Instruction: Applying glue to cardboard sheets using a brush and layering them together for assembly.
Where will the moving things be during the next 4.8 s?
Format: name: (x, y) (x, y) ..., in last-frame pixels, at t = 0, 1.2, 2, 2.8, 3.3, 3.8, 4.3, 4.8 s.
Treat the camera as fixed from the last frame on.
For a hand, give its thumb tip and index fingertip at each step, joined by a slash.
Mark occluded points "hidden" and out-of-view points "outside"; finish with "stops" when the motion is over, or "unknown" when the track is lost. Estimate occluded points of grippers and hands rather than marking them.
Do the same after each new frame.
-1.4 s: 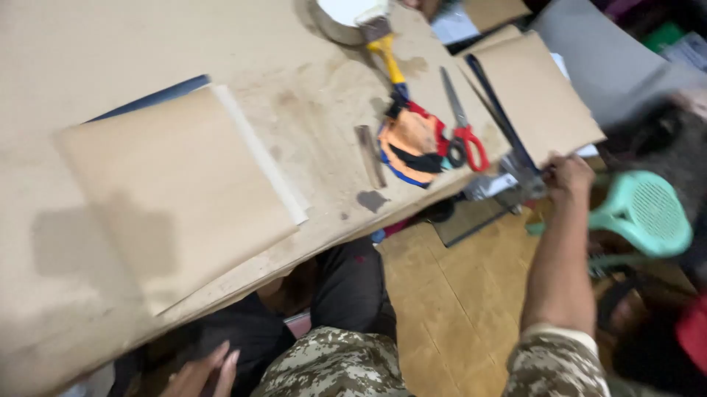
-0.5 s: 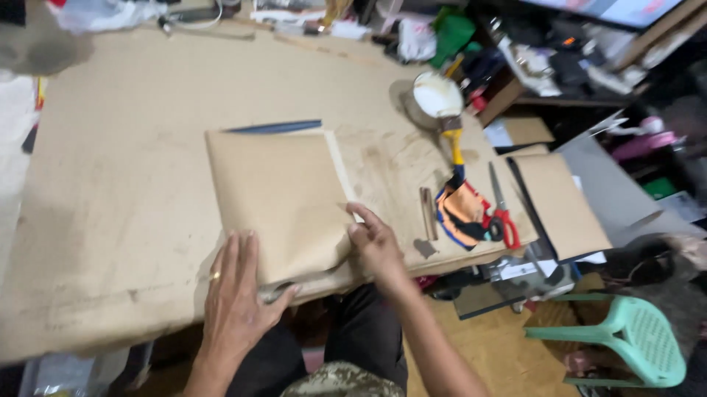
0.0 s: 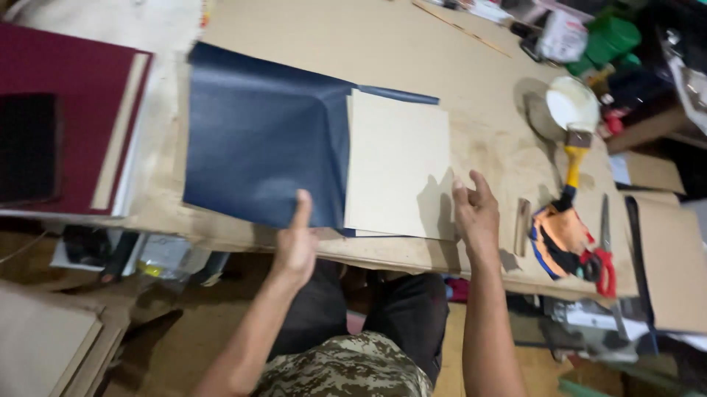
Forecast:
tan and navy cover sheet: (282, 149) (240, 83) (325, 177) stops
cream cardboard sheet: (400, 165) (544, 184) (434, 193) (423, 190) (429, 177) (425, 176) (406, 183) (300, 189)
narrow cardboard spine strip: hidden (526, 170) (409, 185) (409, 185) (379, 156) (401, 158) (306, 121) (243, 122)
left hand: (305, 192)/(314, 217) (375, 109)/(426, 42) (343, 295)/(346, 251) (394, 272)/(384, 233) (368, 215)/(365, 186) (373, 218)/(369, 193) (303, 206)/(306, 198) (257, 185)/(247, 167)
right hand: (456, 181)/(472, 173) (577, 223)/(597, 229) (470, 206)/(490, 192) (463, 208)/(473, 204) (481, 197)/(487, 175) (484, 197)/(490, 174) (474, 209)/(473, 189) (388, 212)/(385, 191)

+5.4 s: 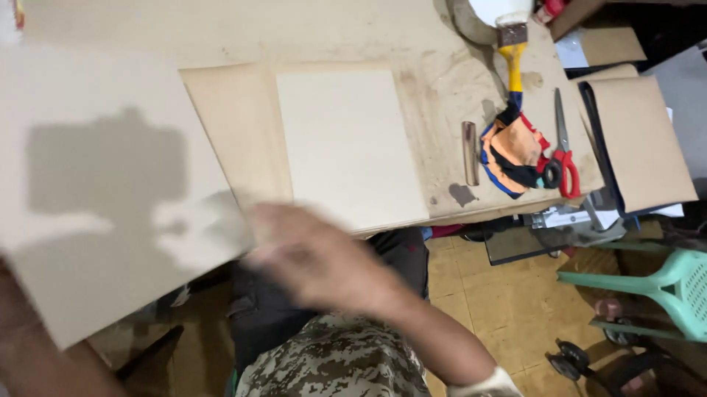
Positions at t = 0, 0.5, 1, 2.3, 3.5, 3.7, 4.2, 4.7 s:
cream cardboard sheet: (110, 182) (192, 177) (202, 172) (203, 165) (203, 175) (206, 174) (201, 169) (212, 167)
narrow cardboard spine strip: (91, 134) (108, 127) (128, 133) (124, 116) (133, 130) (141, 132) (150, 132) (144, 125)
left hand: (102, 217)/(72, 182) (178, 218)/(103, 172) (175, 214)/(116, 164) (174, 206)/(118, 165) (154, 185)/(114, 171) (156, 182)/(117, 167) (161, 189)/(117, 174) (162, 187)/(124, 166)
right hand: (251, 259)/(233, 224) (367, 201)/(400, 161) (387, 168)/(419, 138) (379, 169)/(414, 146) (405, 170)/(406, 162) (406, 168)/(408, 161) (417, 164)/(414, 157) (413, 162)/(412, 157)

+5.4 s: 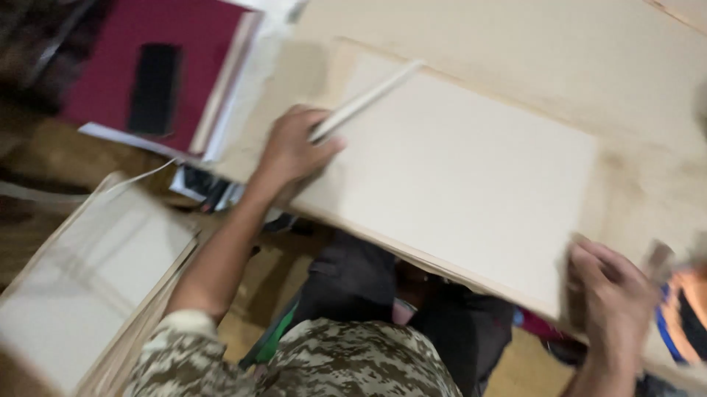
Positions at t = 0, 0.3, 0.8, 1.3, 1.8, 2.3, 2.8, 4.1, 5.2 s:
cream cardboard sheet: (387, 154) (402, 147) stops
narrow cardboard spine strip: (365, 101) (374, 104) (373, 129) stops
left hand: (341, 141)/(337, 120) (321, 134)/(331, 134) (332, 135)/(333, 125) (319, 133)/(322, 121) (323, 134)/(322, 123) (334, 139)/(288, 95) (328, 153)/(292, 129) (326, 121)/(320, 94) (329, 144)/(331, 129)
right hand: (580, 249)/(582, 241) (585, 243)/(592, 244) (579, 249)/(580, 246) (580, 254)/(583, 246) (579, 254)/(582, 243) (617, 268)/(608, 258) (549, 255)/(586, 234) (606, 254)/(598, 237) (591, 252)/(594, 249)

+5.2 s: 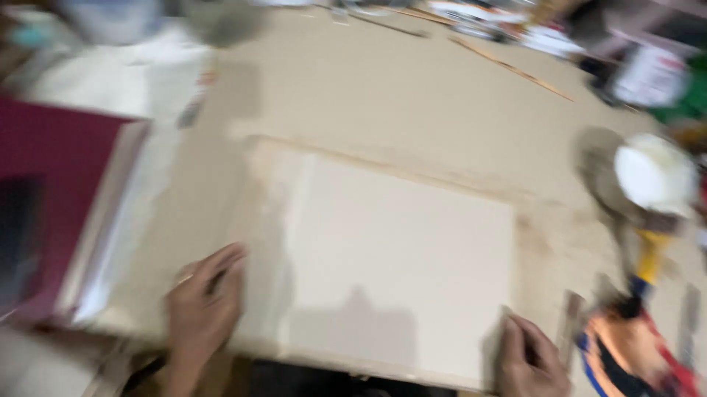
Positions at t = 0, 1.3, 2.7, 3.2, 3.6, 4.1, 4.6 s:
right hand: (513, 322)/(515, 317) (506, 323)/(506, 317) (515, 318)/(520, 310) (515, 317)/(517, 317) (517, 318)/(515, 308) (593, 328)/(588, 308) (540, 337)/(537, 326)

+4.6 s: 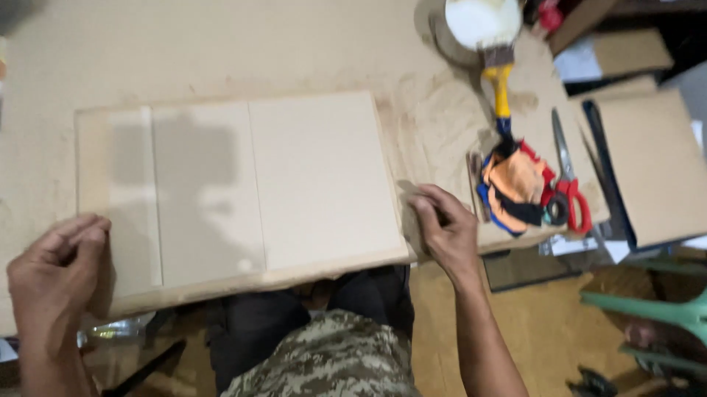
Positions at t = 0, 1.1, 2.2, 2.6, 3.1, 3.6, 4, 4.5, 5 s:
left hand: (100, 230)/(97, 218) (99, 233)/(98, 222) (101, 236)/(99, 224) (105, 231)/(102, 221) (106, 233)/(102, 220) (101, 236)/(100, 226) (101, 238)/(99, 226) (103, 230)/(111, 222) (40, 238)/(48, 218)
right hand: (419, 199)/(417, 191) (388, 223)/(389, 207) (391, 197)/(395, 178) (395, 192)/(397, 179) (395, 193)/(396, 177) (393, 195)/(395, 188) (391, 201)/(395, 187) (402, 196)/(402, 186) (395, 187)/(403, 182)

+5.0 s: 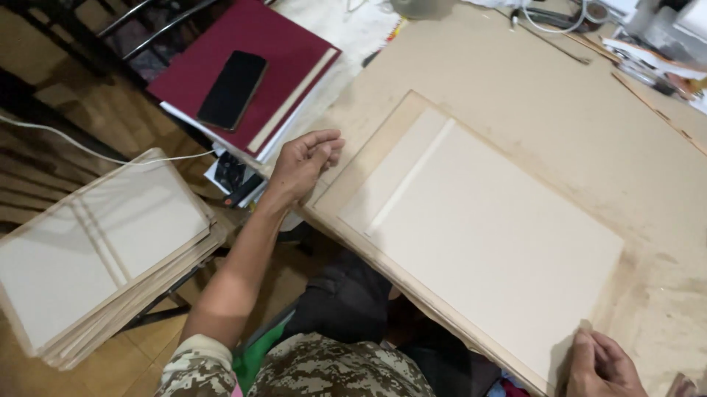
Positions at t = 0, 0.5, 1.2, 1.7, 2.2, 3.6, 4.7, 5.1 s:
yellow-handled glue brush: outside outside outside outside outside outside (560, 290) (646, 244)
left hand: (331, 144)/(339, 136) (317, 204)/(324, 197) (450, 360)/(488, 323) (454, 327)/(490, 315) (464, 329)/(502, 315) (448, 314)/(491, 307) (463, 309)/(493, 305) (460, 310)/(492, 306)
right hand: (582, 333)/(588, 334) (584, 331)/(593, 336) (594, 340)/(606, 335) outside outside outside (575, 306)/(573, 283) (620, 251)/(627, 241)

